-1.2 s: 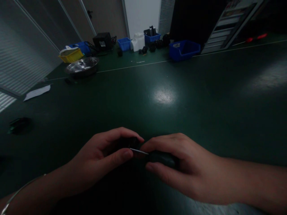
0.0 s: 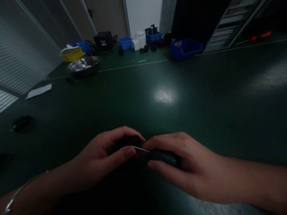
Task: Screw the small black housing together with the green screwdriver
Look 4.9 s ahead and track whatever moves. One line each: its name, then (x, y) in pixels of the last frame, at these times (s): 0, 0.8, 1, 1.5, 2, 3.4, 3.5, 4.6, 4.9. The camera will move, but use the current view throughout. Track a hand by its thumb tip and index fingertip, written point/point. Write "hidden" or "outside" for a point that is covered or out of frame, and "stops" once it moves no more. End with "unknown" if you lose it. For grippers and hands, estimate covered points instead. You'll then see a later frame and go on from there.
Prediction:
small black housing: (130, 142) (128, 141) (127, 143) (130, 145) (128, 139) (132, 139) (131, 138) (126, 137) (126, 137)
left hand: (139, 149)/(146, 144) (138, 148)/(144, 139) (138, 150)/(144, 139) (139, 155)/(148, 146) (134, 148)/(141, 135) (133, 143)/(139, 130) (134, 143)/(139, 131) (131, 143)/(133, 134) (131, 142)/(134, 136)
right hand: (150, 167)/(135, 155) (151, 166)/(137, 153) (151, 166)/(136, 157) (152, 169)/(138, 165) (152, 165)/(140, 149) (151, 168)/(139, 158) (151, 168)/(140, 162) (150, 166)/(137, 154) (151, 165)/(139, 155)

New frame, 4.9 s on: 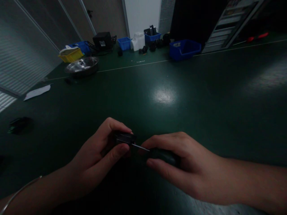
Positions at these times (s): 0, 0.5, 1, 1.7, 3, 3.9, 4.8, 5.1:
small black housing: (124, 138) (125, 141) (126, 145) (122, 140) (129, 144) stops
left hand: (129, 143)/(132, 137) (132, 147)/(138, 140) (130, 154)/(134, 149) (130, 145)/(133, 142) (135, 150)/(139, 148) (136, 148)/(140, 150) stops
right hand: (149, 165)/(137, 155) (151, 165)/(138, 157) (153, 169)/(142, 167) (150, 168)/(136, 160) (150, 170)/(140, 164) (149, 169)/(137, 165) (150, 168)/(137, 159) (150, 167)/(136, 158)

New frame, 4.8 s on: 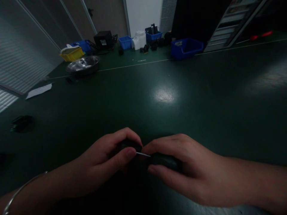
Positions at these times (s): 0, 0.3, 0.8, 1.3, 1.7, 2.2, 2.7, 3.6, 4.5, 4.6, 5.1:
small black housing: (130, 145) (130, 145) (131, 145) (131, 145) (131, 145) (131, 146) (124, 141) (128, 146) (127, 135) (125, 131) (131, 137)
left hand: (136, 150)/(142, 152) (137, 150)/(143, 151) (137, 149)/(143, 150) (138, 149)/(143, 151) (137, 149)/(143, 150) (134, 149)/(144, 147) (130, 143)/(138, 139) (127, 150)/(142, 152) (132, 141)/(132, 131) (128, 134)/(135, 123) (130, 142)/(143, 125)
right hand: (151, 171)/(137, 161) (151, 170)/(137, 161) (152, 172)/(137, 160) (151, 171)/(136, 157) (152, 172)/(138, 157) (151, 172)/(135, 162) (150, 171)/(136, 159) (151, 174)/(136, 168) (150, 170)/(138, 156) (151, 169)/(137, 156) (150, 168)/(138, 154)

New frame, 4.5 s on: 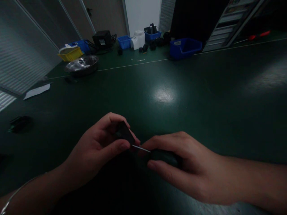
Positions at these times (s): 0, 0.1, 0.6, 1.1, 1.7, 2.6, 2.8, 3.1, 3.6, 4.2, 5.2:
green-handled screwdriver: (159, 156) (159, 155) (159, 155) (158, 155) (158, 155) (157, 153) (157, 153) (158, 151) (158, 150) (160, 178) hidden
small black housing: (126, 133) (124, 129) (130, 135) (129, 137) (129, 142) (128, 161) (128, 159) (128, 153) (132, 145) (129, 131) (132, 146)
left hand: (131, 138)/(131, 128) (128, 132)/(134, 121) (129, 140)/(143, 123) (129, 138)/(139, 129) (130, 139)/(141, 138) (135, 162)/(138, 156) (133, 160)/(141, 156) (133, 156)/(142, 151) (134, 154)/(135, 143) (128, 136)/(125, 132) (132, 147)/(141, 147)
right hand: (150, 167)/(137, 154) (151, 167)/(136, 154) (150, 166)/(138, 152) (150, 165)/(139, 153) (149, 162)/(136, 154) (146, 162)/(137, 154) (147, 163)/(136, 155) (147, 161)/(138, 156) (148, 159)/(140, 156) (155, 189)/(140, 181) outside

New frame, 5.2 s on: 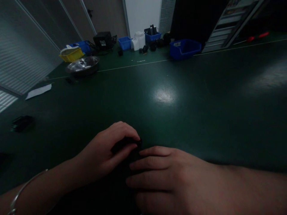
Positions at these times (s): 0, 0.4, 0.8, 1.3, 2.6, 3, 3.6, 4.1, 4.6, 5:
green-handled screwdriver: hidden hidden hidden (152, 208) (162, 164) (162, 156) (160, 150) stops
small black housing: (132, 143) (132, 139) (136, 137) (137, 137) (140, 136) (138, 140) (135, 150) stops
left hand: (132, 144)/(141, 144) (134, 143)/(139, 132) (134, 142)/(141, 137) (134, 139)/(135, 136) (136, 140)/(145, 130) (140, 155)/(149, 132) (142, 167)/(145, 147) (142, 167)/(144, 145) (143, 166)/(146, 144) (142, 160)/(151, 145)
right hand: outside/(141, 208) (150, 213)/(152, 208) outside/(153, 213) (153, 210)/(152, 206) (154, 171)/(144, 173) (149, 164)/(143, 164) (147, 158)/(146, 162) (144, 160)/(146, 163) (145, 159)/(146, 161) (146, 161)/(149, 161)

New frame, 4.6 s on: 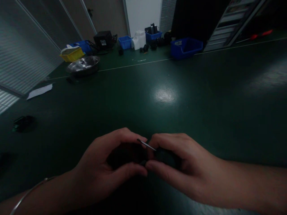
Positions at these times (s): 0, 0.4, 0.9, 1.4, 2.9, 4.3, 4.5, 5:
green-handled screwdriver: (162, 155) (163, 154) (162, 154) (162, 153) (163, 149) (165, 157) (165, 155) (168, 158)
small black housing: (138, 153) (139, 153) (138, 154) (139, 154) (140, 150) (141, 156) (138, 145) (106, 107)
left hand: (146, 170)/(149, 149) (144, 164)/(153, 150) (140, 164)/(152, 154) (142, 164)/(153, 154) (138, 157)/(149, 144) (142, 166)/(155, 152) (139, 152)/(143, 134) (106, 105)/(109, 98)
right hand: (147, 163)/(148, 165) (149, 166)/(151, 166) (145, 167)/(150, 165) (150, 164)/(153, 168) (150, 164)/(144, 153) (146, 168)/(143, 163) (145, 164)/(142, 162) (157, 168)/(145, 159)

